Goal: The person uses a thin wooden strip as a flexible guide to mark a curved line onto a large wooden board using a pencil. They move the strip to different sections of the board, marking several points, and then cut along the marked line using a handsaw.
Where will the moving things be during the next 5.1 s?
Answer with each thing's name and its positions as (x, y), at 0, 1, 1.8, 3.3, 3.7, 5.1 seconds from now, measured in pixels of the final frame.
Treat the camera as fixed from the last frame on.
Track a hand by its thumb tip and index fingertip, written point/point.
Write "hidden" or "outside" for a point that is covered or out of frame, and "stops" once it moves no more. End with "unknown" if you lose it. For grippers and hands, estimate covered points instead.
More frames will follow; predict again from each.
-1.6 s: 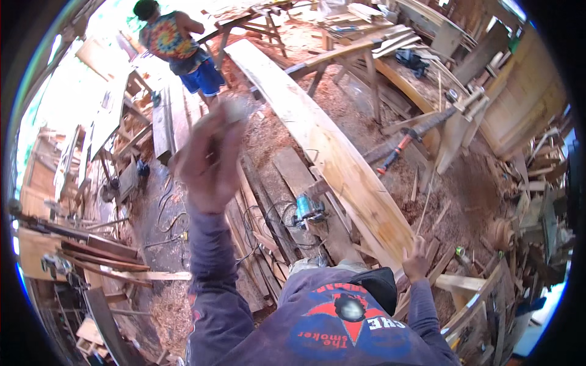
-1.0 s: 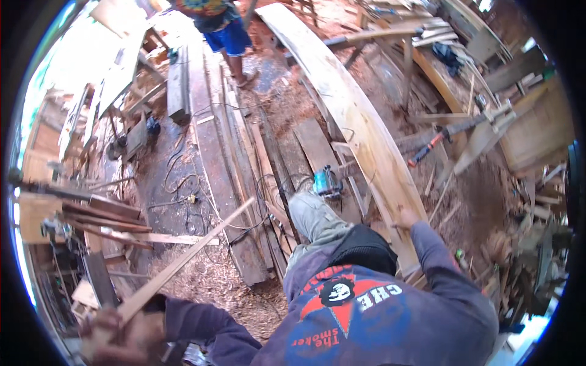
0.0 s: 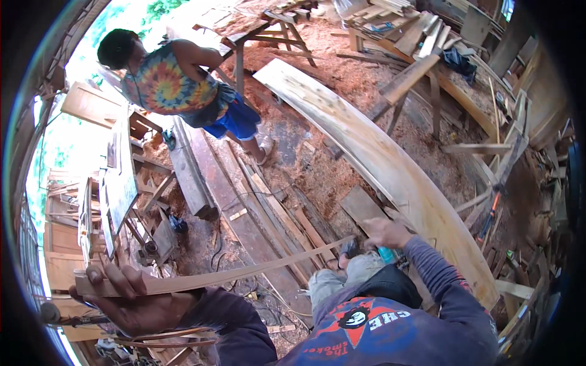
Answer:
long thin wooden strip: (240, 272) (294, 133) (312, 133) (306, 126) (313, 137) (323, 159)
left hand: (92, 299)/(76, 276) (232, 76)/(237, 77) (271, 95)/(273, 100) (268, 96)/(268, 99) (274, 105)/(273, 108) (265, 109)/(262, 106)
right hand: (370, 243)/(366, 226) (384, 223)/(384, 221) (385, 197)/(388, 195) (374, 187)/(377, 185) (376, 200)/(379, 197) (394, 215)/(393, 219)

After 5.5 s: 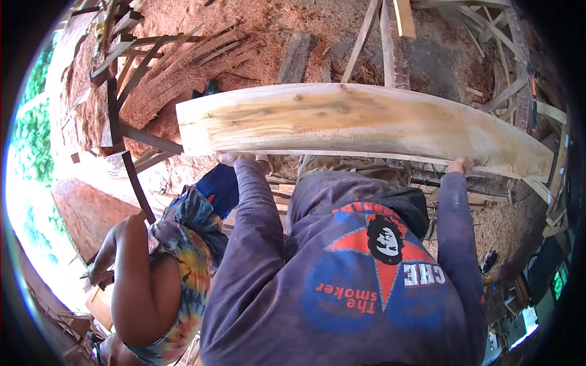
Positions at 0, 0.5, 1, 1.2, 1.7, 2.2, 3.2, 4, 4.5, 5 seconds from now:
long thin wooden strip: (359, 154) (369, 154) (364, 154) (359, 152) (366, 149) (380, 155) (369, 119) (377, 122) (387, 137) (359, 138)
left hand: (170, 256)/(160, 218) (248, 129)/(256, 123) (241, 148)/(251, 139) (265, 151)/(262, 146) (268, 146)/(268, 143) (308, 150)/(303, 145) (356, 143)/(333, 143) (358, 145)/(332, 141) (385, 148)/(370, 140) (378, 155)/(346, 150)
right hand: (467, 156)/(467, 158) (462, 155)/(464, 158) (456, 167)/(460, 168) (460, 169)/(464, 169) (459, 169)/(462, 167) (457, 171)/(459, 168) (470, 154)/(474, 150) (468, 157)/(474, 155) (467, 168)/(468, 165) (462, 161)/(464, 157)

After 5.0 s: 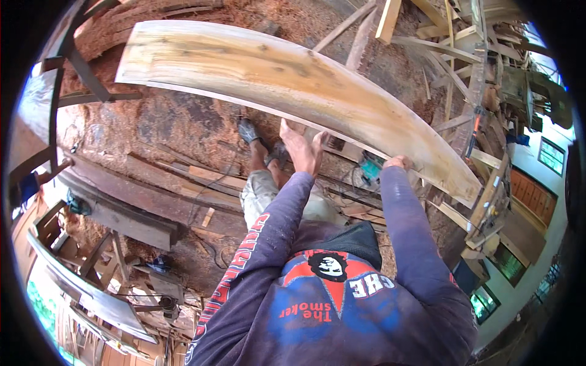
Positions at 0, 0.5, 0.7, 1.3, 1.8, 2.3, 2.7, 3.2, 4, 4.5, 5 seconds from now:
long thin wooden strip: (298, 121) (279, 107) (292, 106) (295, 102) (314, 112) (309, 122) (314, 124) (298, 118) (280, 110) (271, 109) (274, 111)
left hand: (321, 132)/(289, 118) (280, 116)/(287, 98) (288, 113)/(293, 96) (293, 108)/(282, 103) (288, 107)/(279, 108) (278, 108)/(275, 105) (277, 108)/(272, 103) (316, 122)/(305, 112) (283, 107)/(276, 101) (266, 98)/(252, 96) (210, 79)/(207, 84)
right hand: (392, 172)/(394, 170) (385, 157)/(390, 159) (354, 146)/(362, 137) (334, 118)/(341, 105) (392, 158)/(403, 136) (387, 160)/(405, 135) (386, 159)/(404, 132) (386, 158)/(403, 130) (350, 142)/(367, 103) stops

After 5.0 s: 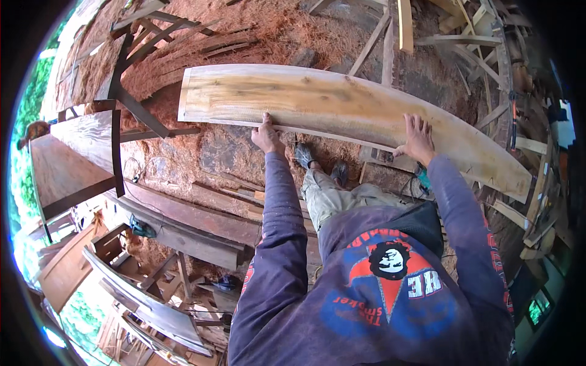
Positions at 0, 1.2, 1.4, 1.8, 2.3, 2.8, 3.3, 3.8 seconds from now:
long thin wooden strip: (325, 135) (312, 135) (312, 132) (322, 123) (321, 120) (388, 125) (406, 126) (395, 134)
left hand: (264, 114)/(262, 118) (215, 122)/(217, 121) (224, 123)/(223, 126) (251, 123)/(258, 118) (266, 122)/(269, 124) (229, 133)/(235, 131) (219, 137)/(227, 134) (216, 166)/(213, 155)
right hand: (398, 154)/(406, 113) (400, 154)/(407, 112) (403, 154)/(410, 111) (414, 147)/(417, 111) (417, 151)/(418, 140) (408, 137)/(408, 126) (398, 137)/(398, 125) (414, 139)/(414, 125)

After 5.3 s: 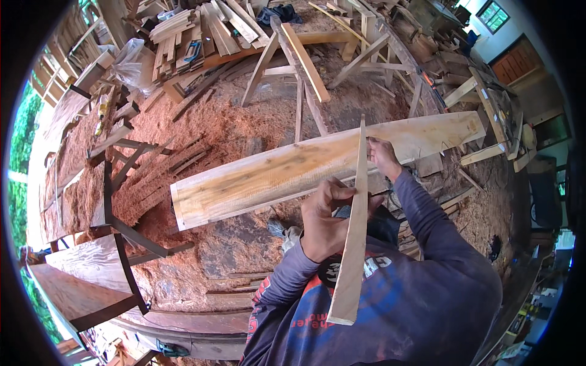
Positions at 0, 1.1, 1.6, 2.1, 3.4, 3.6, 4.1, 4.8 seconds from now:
long thin wooden strip: (361, 174) (349, 160) (351, 159) (348, 159) (305, 156) (336, 150) (368, 145) (349, 151)
left hand: (376, 205)/(352, 194) (353, 191)/(343, 182) (360, 172)/(345, 167) (358, 169)/(340, 164) (216, 221)/(212, 209) (224, 213)/(220, 203) (232, 211)/(232, 208) (220, 228)/(221, 219)
right hand: (370, 137)/(363, 140) (362, 130)/(357, 135) (361, 132)/(356, 135) (359, 132)/(354, 134) (333, 149)/(336, 130) (347, 155)/(351, 131) (370, 154)/(368, 143) (348, 159)/(343, 152)

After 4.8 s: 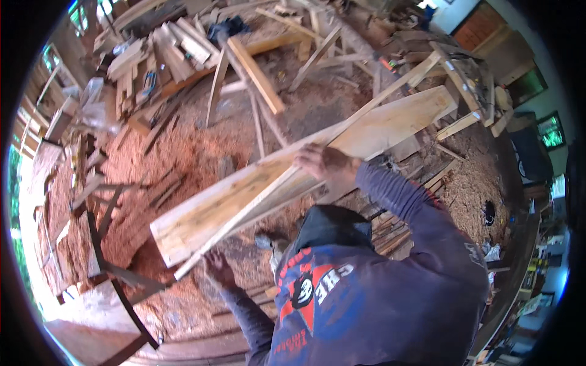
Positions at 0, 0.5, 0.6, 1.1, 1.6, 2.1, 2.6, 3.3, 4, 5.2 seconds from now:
long thin wooden strip: (307, 160) (326, 179) (331, 184) (311, 190) (278, 207) (279, 208) (296, 199) (308, 193) (331, 182) (342, 176)
left hand: (202, 259)/(202, 250) (203, 249)/(204, 241) (213, 250)/(215, 244) (219, 248)/(220, 246) (207, 243)/(211, 244) (211, 244)/(214, 246) (206, 247)/(207, 248) (201, 254)/(203, 254) (266, 214)/(271, 213) (272, 210)/(272, 209)
right hand: (306, 170)/(298, 165) (352, 169)/(340, 166) (356, 174)/(345, 173) (342, 177)/(338, 175) (332, 181)/(329, 178) (333, 180)/(330, 177) (327, 184)/(327, 182) (323, 188)/(321, 174) (320, 188)/(318, 174) (381, 155)/(376, 157)

